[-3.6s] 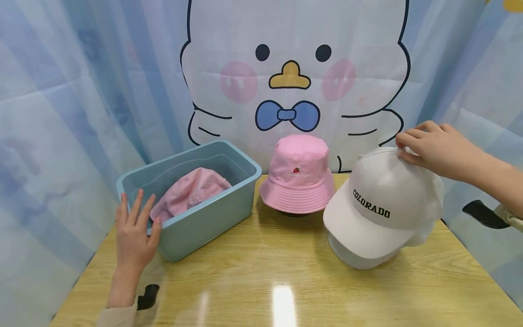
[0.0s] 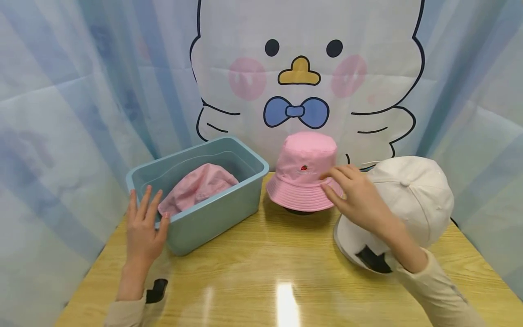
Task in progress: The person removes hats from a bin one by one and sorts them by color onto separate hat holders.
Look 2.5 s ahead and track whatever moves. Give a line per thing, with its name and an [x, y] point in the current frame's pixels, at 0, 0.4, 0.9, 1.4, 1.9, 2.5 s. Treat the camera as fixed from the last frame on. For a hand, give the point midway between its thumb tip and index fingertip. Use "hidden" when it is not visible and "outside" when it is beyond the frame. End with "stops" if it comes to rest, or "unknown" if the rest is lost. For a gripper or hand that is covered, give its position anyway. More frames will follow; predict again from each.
plain pink bucket hat: [199, 188] [199, 188] [199, 188] [196, 190] [195, 191] [203, 169]
right hand: [323, 182] [243, 171] [217, 173] [217, 175] [218, 177] [216, 138]

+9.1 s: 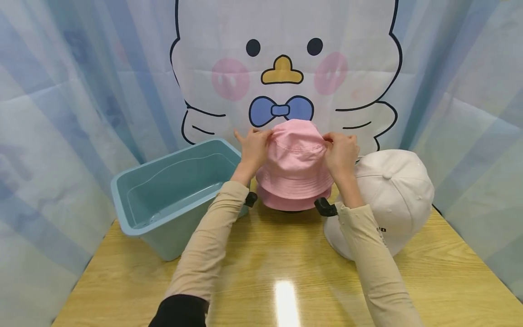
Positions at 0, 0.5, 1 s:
left hand: [274, 134] [277, 133] [286, 144]

